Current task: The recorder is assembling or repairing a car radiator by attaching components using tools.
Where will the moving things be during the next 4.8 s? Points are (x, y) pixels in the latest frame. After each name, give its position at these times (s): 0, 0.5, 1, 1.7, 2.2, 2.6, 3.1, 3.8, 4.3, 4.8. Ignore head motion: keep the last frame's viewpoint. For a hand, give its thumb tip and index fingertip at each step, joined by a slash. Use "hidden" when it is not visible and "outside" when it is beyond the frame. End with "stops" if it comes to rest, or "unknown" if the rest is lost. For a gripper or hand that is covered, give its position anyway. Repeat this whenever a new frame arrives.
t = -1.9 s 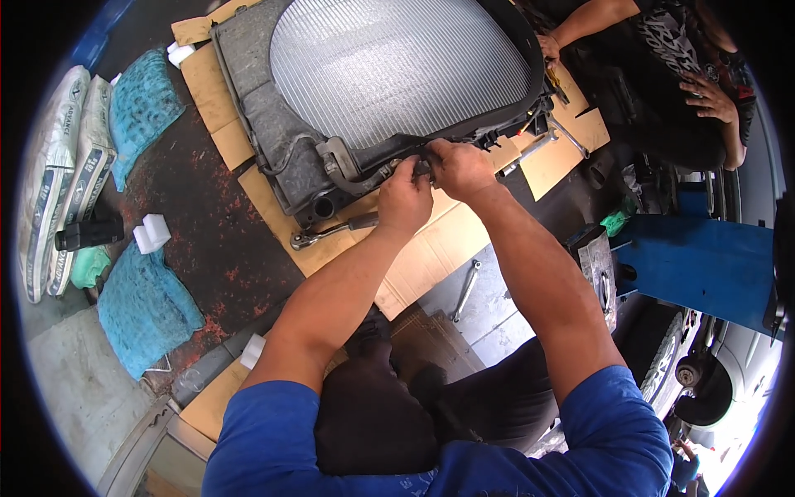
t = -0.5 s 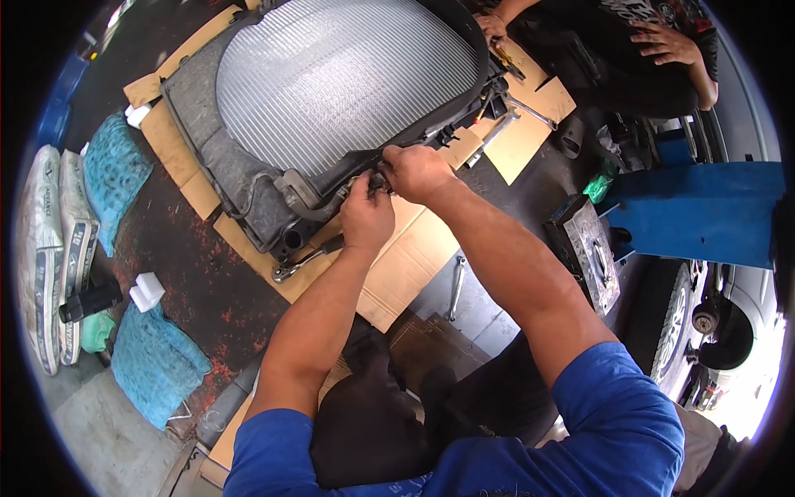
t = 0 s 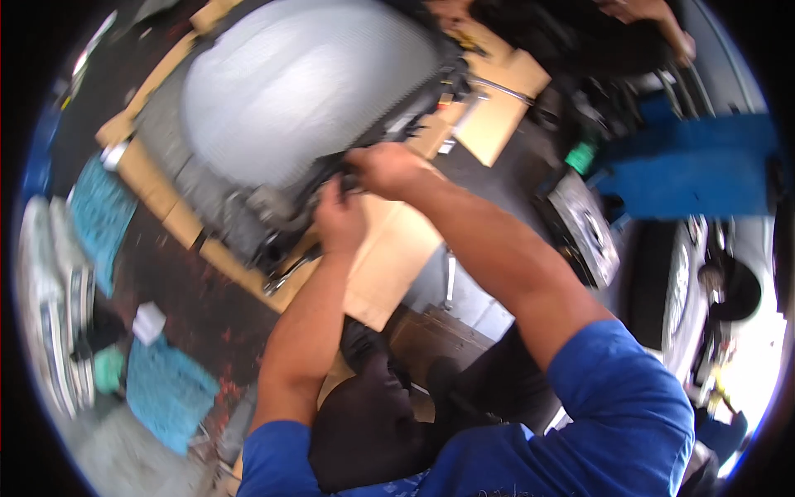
silver combination wrench: (448, 277) (448, 277) (448, 277) (448, 277) (448, 277) (448, 277) (442, 279) hidden hidden (360, 216)
left hand: (342, 192)/(334, 177) (334, 192)/(331, 177) (363, 197)/(357, 184) (355, 181)/(350, 175) (351, 205)/(331, 189) (340, 213)/(317, 195) (343, 204)/(320, 189) (345, 200)/(328, 184) (342, 198)/(336, 175) (339, 196)/(337, 174)
right hand: (350, 176)/(349, 166) (344, 182)/(341, 166) (371, 164)/(362, 151) (344, 149)/(352, 139) (352, 178)/(349, 164) (358, 174)/(357, 168) (435, 273)/(449, 274) (391, 174)/(363, 162) (379, 165)/(355, 162) (365, 232)/(363, 237)

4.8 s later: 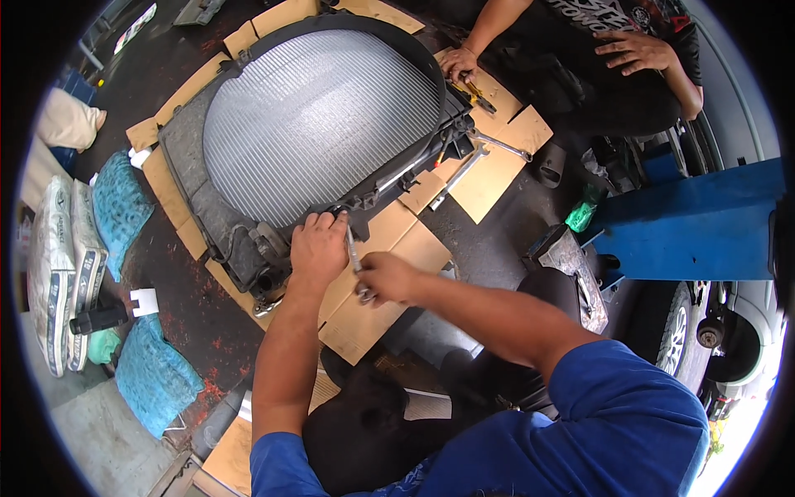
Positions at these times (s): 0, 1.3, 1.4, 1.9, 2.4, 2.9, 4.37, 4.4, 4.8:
silver combination wrench: (354, 257) (361, 247) (376, 238) (378, 234) (384, 232) (373, 248) (364, 252) (368, 248) (387, 217)
right hand: (358, 272)/(357, 275) (370, 265)/(368, 270) (389, 248)/(388, 253) (399, 245)/(395, 247) (411, 235)/(403, 238) (393, 255)/(388, 257) (374, 272)/(370, 276) (382, 266)/(377, 271) (404, 220)/(406, 225)

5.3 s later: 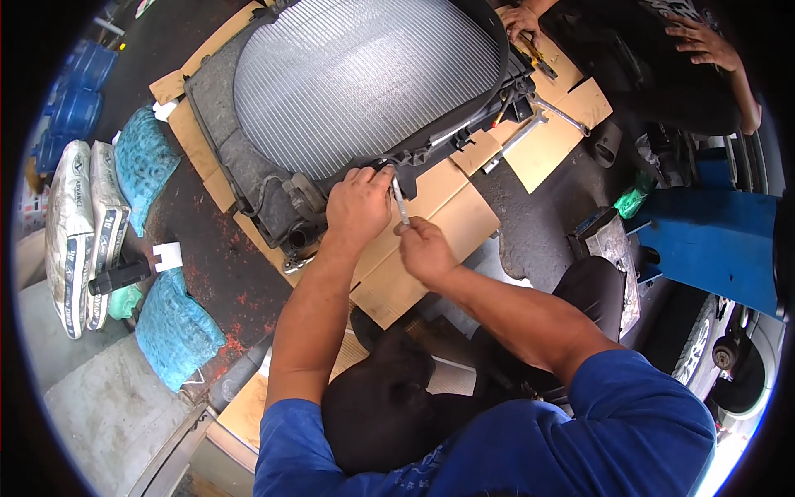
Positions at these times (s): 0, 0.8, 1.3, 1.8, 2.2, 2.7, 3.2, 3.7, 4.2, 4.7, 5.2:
silver combination wrench: (402, 211) (404, 207) (428, 185) (423, 190) (405, 205) (427, 184) (425, 175) (422, 177) (420, 187) (417, 192) (414, 193)
right hand: (400, 227)/(394, 229) (402, 223)/(394, 228) (439, 196)/(435, 204) (433, 200)/(432, 212) (409, 218)/(404, 227) (439, 193)/(435, 203) (443, 173)/(438, 182) (428, 176)/(440, 191) (428, 189)/(434, 204) (426, 195)/(429, 213) (421, 197)/(424, 214)

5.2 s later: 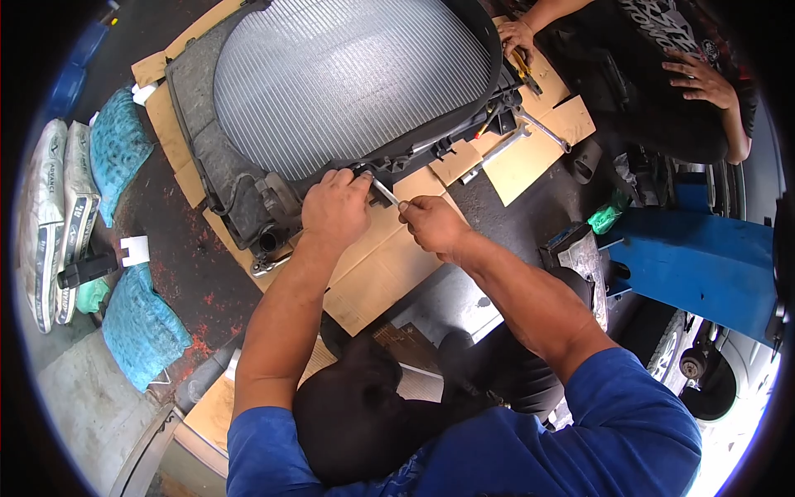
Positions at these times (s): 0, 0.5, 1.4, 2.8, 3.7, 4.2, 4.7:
silver combination wrench: (393, 199) (426, 182) (390, 256) (417, 285) (549, 166) (576, 185) (546, 206)
ratchet with black handle: (272, 263) (272, 263) (272, 263) (417, 284) (538, 207) (561, 210) (511, 211)
small metal pipe fitting: hidden (343, 228) (343, 228) hidden (450, 145) (476, 73) hidden
left hand: (362, 195)/(365, 174) (333, 200)/(325, 162) (255, 270)/(248, 263) (205, 254)/(195, 244) (470, 159)/(464, 143) (517, 85)/(494, 66) outside
right hand: (399, 203)/(400, 221) (440, 188)/(440, 204) (419, 248)/(404, 239) (446, 285)/(432, 273) (514, 187)/(510, 179) (546, 189)/(543, 184) (503, 198)/(499, 202)

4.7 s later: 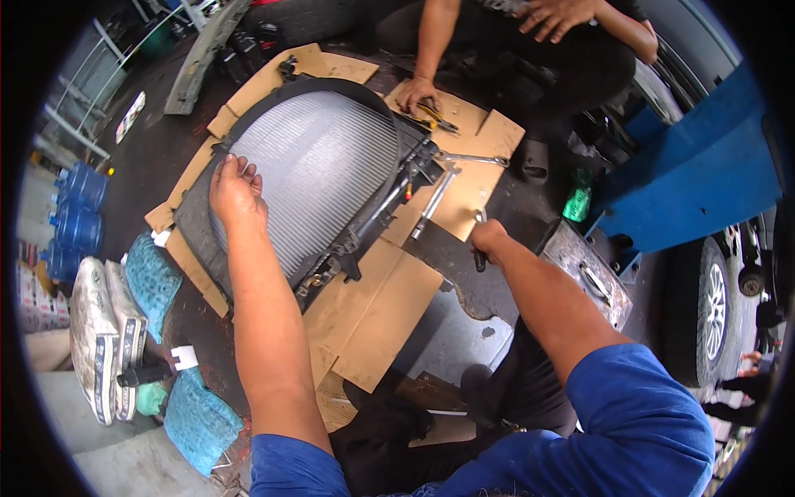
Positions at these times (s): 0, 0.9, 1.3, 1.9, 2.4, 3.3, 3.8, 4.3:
silver combination wrench: (507, 221) (498, 260) (505, 272) (471, 295) (487, 273) stops
ratchet with black handle: (479, 241) (478, 282) (480, 283) (482, 282) (475, 271) stops
small metal pipe fitting: hidden hidden hidden hidden hidden (356, 294) (354, 286) (340, 279)
left hand: (237, 150)/(238, 149) (208, 169)/(213, 169) (213, 167)/(219, 165) (182, 176)/(183, 177) (284, 215)/(282, 216) (362, 291)/(353, 288) (357, 282)/(336, 270) (342, 276)/(333, 269)
right hand: (476, 232)/(475, 238) (480, 276)/(487, 276) (484, 278)/(490, 282) (480, 257)/(493, 258) (410, 278)/(407, 293) (402, 293)/(402, 276) (408, 298)/(408, 281) (403, 300)/(404, 285)

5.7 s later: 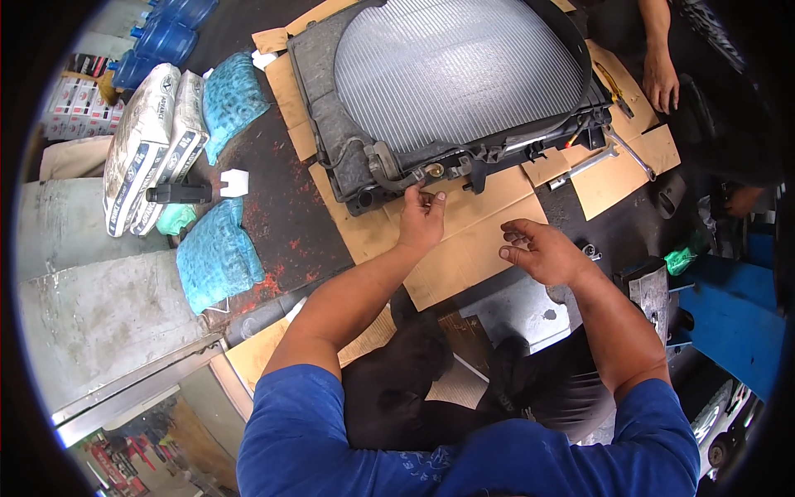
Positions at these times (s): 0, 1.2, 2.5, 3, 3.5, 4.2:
small metal pipe fitting: (427, 199) hidden (328, 446) outside hidden hidden
left hand: (442, 194)/(425, 182) (540, 266)/(546, 222) (331, 445)/(321, 422) outside/(286, 484) outside/(258, 493) (216, 458)/(232, 458)
right hand: (504, 251)/(508, 229) (485, 244)/(467, 228) (594, 447)/(598, 438) (662, 450)/(654, 443) (689, 434)/(677, 432) (708, 447)/(705, 435)

